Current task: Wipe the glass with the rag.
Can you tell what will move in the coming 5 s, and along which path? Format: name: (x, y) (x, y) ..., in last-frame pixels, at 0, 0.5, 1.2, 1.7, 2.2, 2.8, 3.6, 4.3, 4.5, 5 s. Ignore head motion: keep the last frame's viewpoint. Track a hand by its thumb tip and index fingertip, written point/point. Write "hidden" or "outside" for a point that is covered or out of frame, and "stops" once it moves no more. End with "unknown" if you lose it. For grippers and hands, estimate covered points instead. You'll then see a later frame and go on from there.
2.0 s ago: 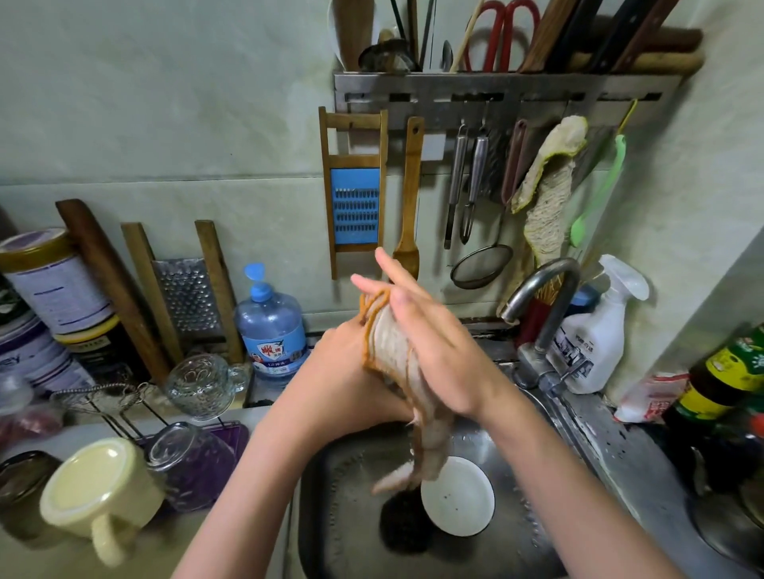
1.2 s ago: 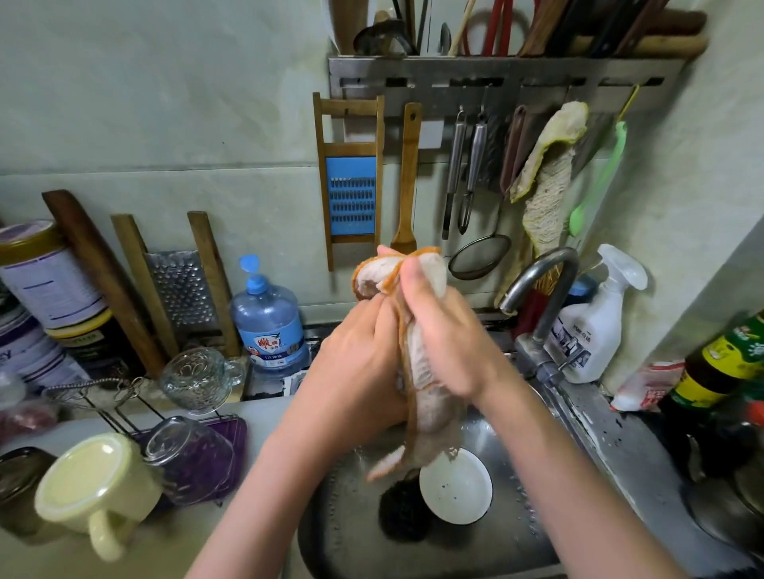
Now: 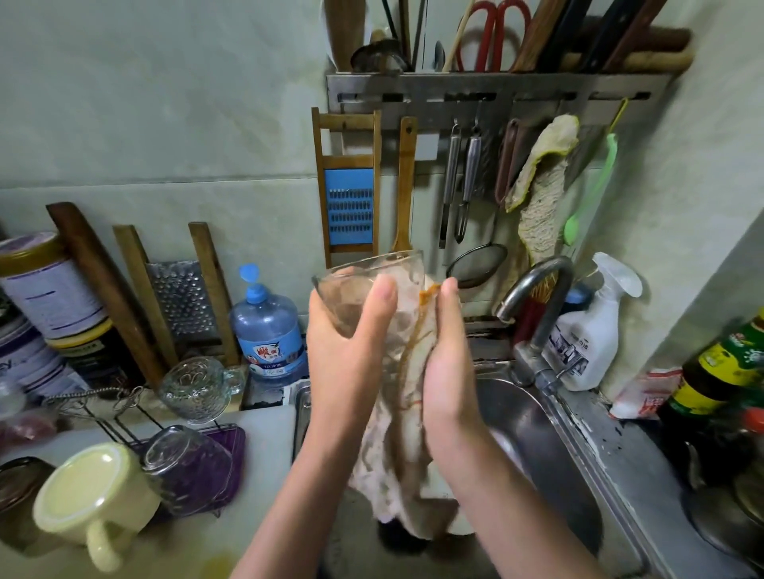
clear dimpled drinking glass: (370, 308) (391, 313) (408, 297) (377, 317) (368, 335) hidden hidden (359, 368) (356, 378) (371, 403)
white rag with orange trim: (400, 412) (410, 409) (427, 426) (423, 456) (439, 377) (362, 358) (359, 389) (376, 392) (399, 409) (444, 419)
left hand: (393, 287)/(380, 278) (423, 325)/(380, 280) (449, 313)/(386, 263) (431, 345)/(358, 279) (417, 359)/(343, 299) (395, 382)/(376, 340) (365, 400)/(366, 349) (342, 344)/(348, 355) (345, 358)/(344, 365) (378, 384)/(361, 376)
right hand: (445, 284)/(375, 273) (438, 308)/(390, 297) (451, 301)/(394, 291) (441, 320)/(394, 337) (478, 272)/(398, 283) (360, 336)/(329, 315) (353, 368)/(351, 390) (383, 394)/(376, 386) (413, 397)/(401, 395) (447, 411)/(441, 416)

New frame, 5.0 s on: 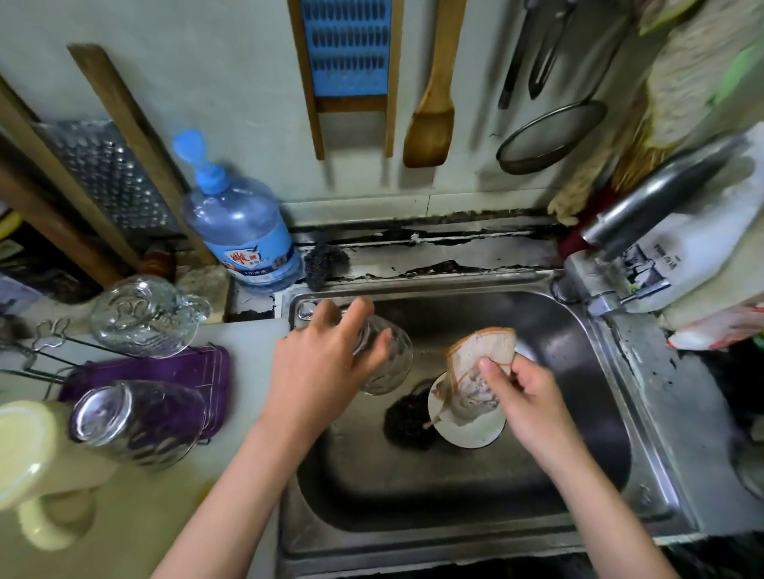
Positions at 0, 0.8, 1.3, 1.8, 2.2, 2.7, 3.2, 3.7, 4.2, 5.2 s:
clear dimpled drinking glass: (378, 355) (346, 293) (367, 316) (331, 307) (323, 322) (310, 346) (320, 366) (329, 378) (298, 382) (310, 360)
white rag with orange trim: (474, 372) (390, 327) (366, 385) (339, 359) (326, 437) (372, 374) (365, 404) (398, 379) (342, 441) (341, 413)
left hand: (389, 333)/(365, 313) (306, 272)/(339, 268) (315, 300)/(349, 322) (250, 303)/(311, 311) (285, 294)/(316, 313) (264, 329)/(299, 330) (269, 321)/(317, 323) (285, 363)/(298, 295) (257, 332)/(313, 306) (293, 302)/(333, 317)
right hand: (480, 361)/(471, 369) (380, 340)/(366, 312) (354, 468)/(357, 416) (296, 395)/(279, 377) (272, 368)/(282, 338) (328, 297)/(325, 303) (321, 445)/(298, 423) (382, 431)/(337, 397) (325, 378)/(268, 363) (308, 428)/(307, 423)

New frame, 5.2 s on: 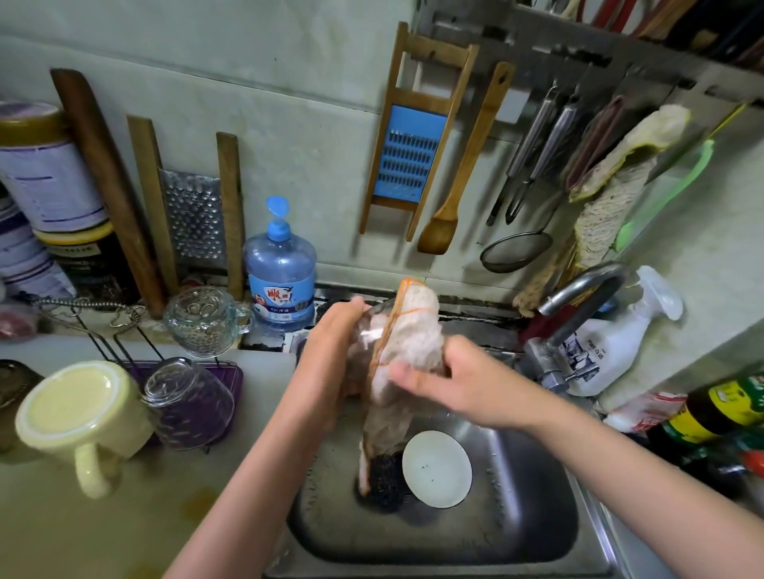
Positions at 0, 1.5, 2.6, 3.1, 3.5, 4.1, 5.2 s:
clear dimpled drinking glass: (372, 340) (399, 320) (392, 343) (382, 371) (369, 362) (373, 371) (393, 381)
white rag with orange trim: (400, 364) (441, 354) (422, 376) (425, 441) (448, 381) (404, 351) (399, 378)
left hand: (377, 296)/(388, 318) (374, 276)/(406, 267) (382, 299)/(399, 310) (380, 324)/(406, 363) (366, 343)/(388, 363) (375, 346)/(406, 359) (385, 332)/(392, 357)
right hand: (382, 368)/(373, 373) (414, 372)/(402, 351) (407, 394)/(395, 379) (425, 385)/(411, 373) (464, 360)/(441, 323) (434, 386)/(401, 348) (430, 415)/(397, 387)

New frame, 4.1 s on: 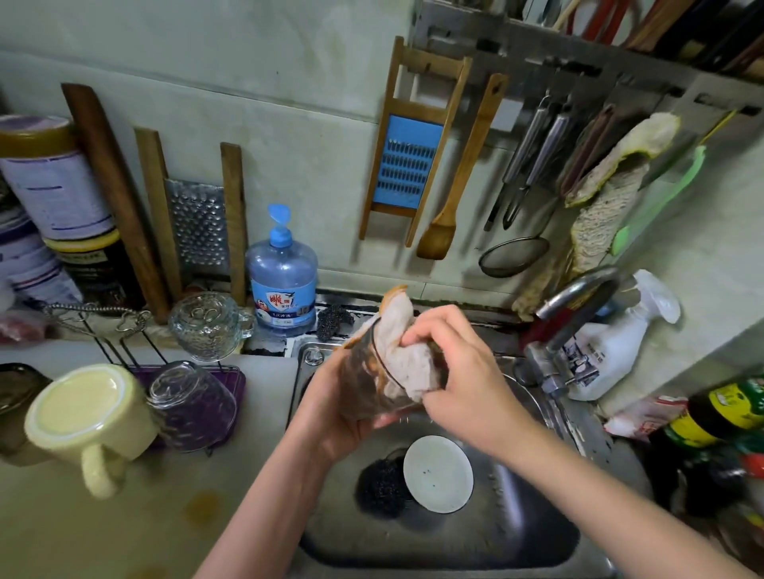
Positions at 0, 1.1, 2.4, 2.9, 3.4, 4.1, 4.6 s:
clear dimpled drinking glass: (372, 372) (392, 382) (384, 379) (375, 386) (371, 382) (368, 357) (378, 370)
white rag with orange trim: (402, 352) (397, 378) (377, 385) (386, 396) (391, 369) (388, 383) (396, 349)
left hand: (374, 348)/(404, 361) (384, 335)/(391, 359) (358, 322)/(380, 339) (351, 321)/(367, 346) (362, 333)/(373, 359) (331, 308)/(352, 321) (361, 323)/(380, 345)
right hand: (431, 386)/(399, 350) (428, 415)/(395, 387) (382, 415)/(352, 355) (402, 396)/(375, 377) (407, 407)/(367, 386) (402, 377)/(381, 340) (409, 369)/(392, 369)

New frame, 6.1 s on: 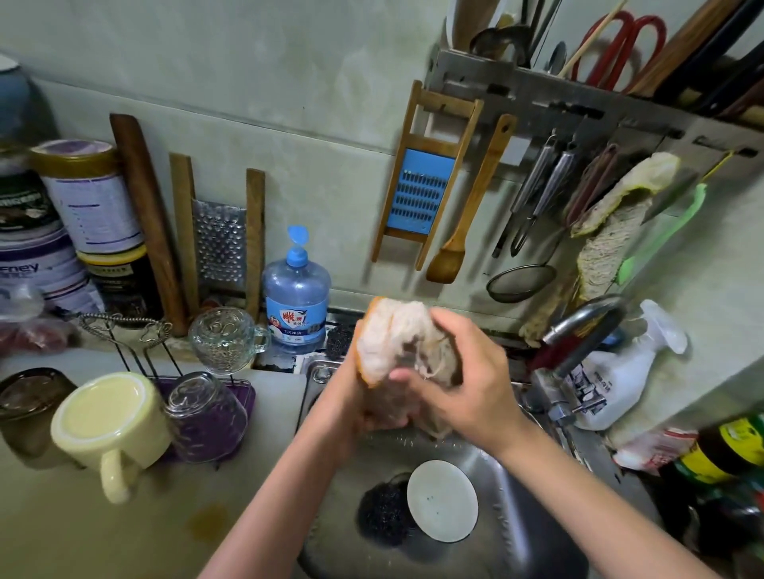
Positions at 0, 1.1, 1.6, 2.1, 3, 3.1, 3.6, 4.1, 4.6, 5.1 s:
clear dimpled drinking glass: (392, 388) (388, 302) (446, 322) (451, 324) (421, 311) (407, 300) (436, 300) (439, 292) (401, 293) (438, 351)
white rag with orange trim: (403, 349) (470, 297) (452, 370) (457, 372) (450, 377) (453, 320) (444, 398) (454, 412) (436, 402) (458, 381)
left hand: (380, 335)/(418, 365) (407, 269)/(405, 287) (464, 303)/(444, 304) (462, 281)/(461, 304) (449, 283)/(461, 306) (429, 271)/(434, 295) (469, 303)/(430, 254) (465, 301)/(428, 252) (436, 312)/(386, 256) (435, 292)/(459, 319)
right hand: (396, 362)/(420, 310) (435, 321)/(435, 291) (507, 267)/(445, 264) (518, 276)/(442, 267) (482, 282)/(425, 284) (439, 319)/(416, 305) (455, 309)/(405, 292) (457, 310)/(425, 304) (470, 291)/(414, 292) (512, 238)/(415, 247)

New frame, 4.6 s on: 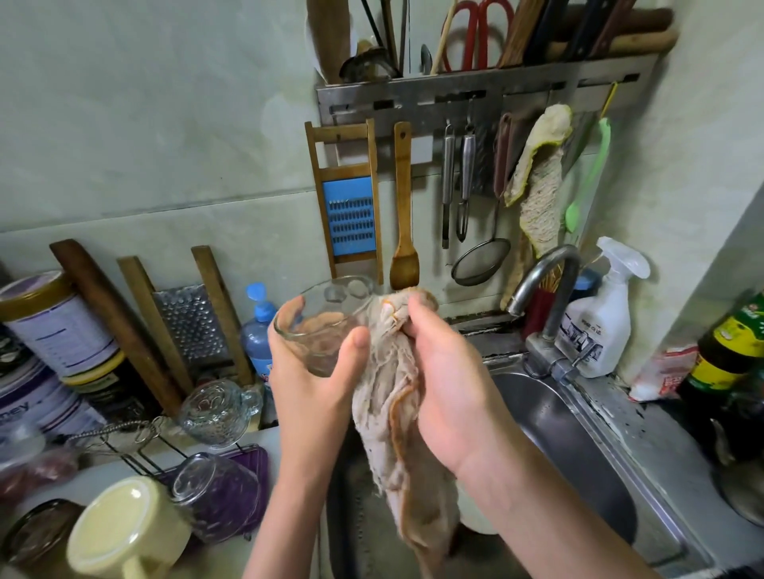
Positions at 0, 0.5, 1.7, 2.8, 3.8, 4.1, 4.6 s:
clear dimpled drinking glass: (328, 326) (371, 368) (386, 441) (449, 447) (477, 459) (464, 443) (460, 415)
white rag with orange trim: (398, 412) (415, 384) (451, 432) (472, 415) (503, 437) (481, 452) (515, 419)
left hand: (357, 334)/(310, 295) (338, 321)/(392, 330) (431, 424)/(401, 419) (487, 468)/(469, 422) (491, 385)/(527, 395) (519, 410)/(466, 430) (474, 359)/(478, 397)
right hand: (395, 300)/(349, 318) (413, 241)/(342, 275) (448, 383)/(433, 384) (458, 427)/(431, 397) (527, 430)/(520, 464) (503, 497)/(525, 477) (494, 373)/(465, 391)

